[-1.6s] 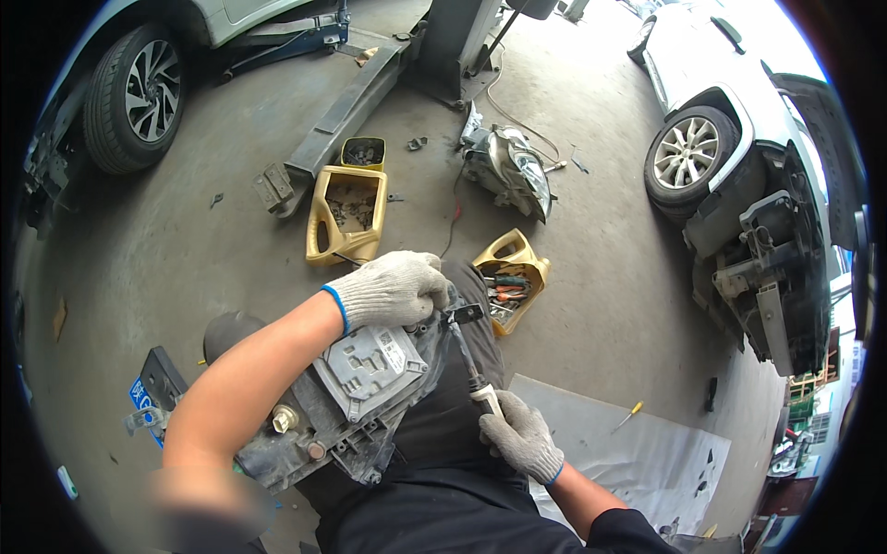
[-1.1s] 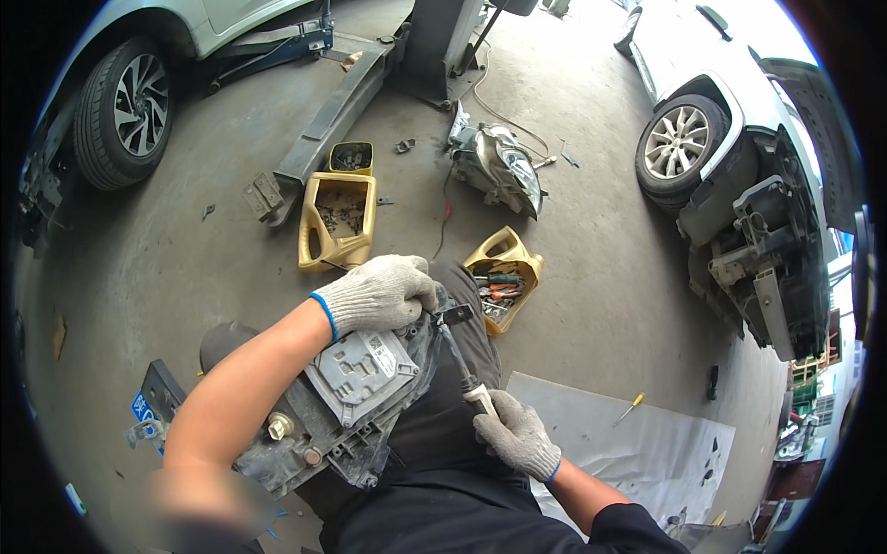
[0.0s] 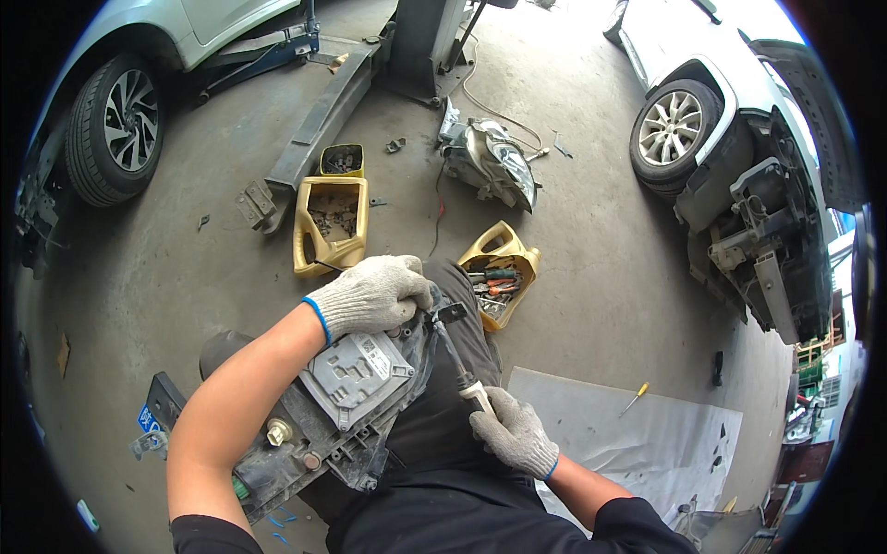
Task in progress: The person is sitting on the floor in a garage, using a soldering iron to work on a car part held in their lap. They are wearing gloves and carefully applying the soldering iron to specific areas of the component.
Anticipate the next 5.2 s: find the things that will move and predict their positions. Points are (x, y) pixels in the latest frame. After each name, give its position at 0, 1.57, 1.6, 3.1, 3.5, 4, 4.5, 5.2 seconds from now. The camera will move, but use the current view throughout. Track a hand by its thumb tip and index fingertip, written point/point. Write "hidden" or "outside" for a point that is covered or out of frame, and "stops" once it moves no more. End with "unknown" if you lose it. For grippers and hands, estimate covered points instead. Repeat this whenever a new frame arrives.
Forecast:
thin black plastic welding rod: (330, 267) (330, 267) (330, 267) hidden hidden (405, 300) stops
left hand: (406, 304)/(423, 305) (407, 307)/(424, 305) (407, 308)/(424, 306) (386, 303)/(380, 289) (385, 298)/(386, 291) (382, 296)/(385, 288) (384, 298)/(384, 290) (386, 301)/(391, 295)

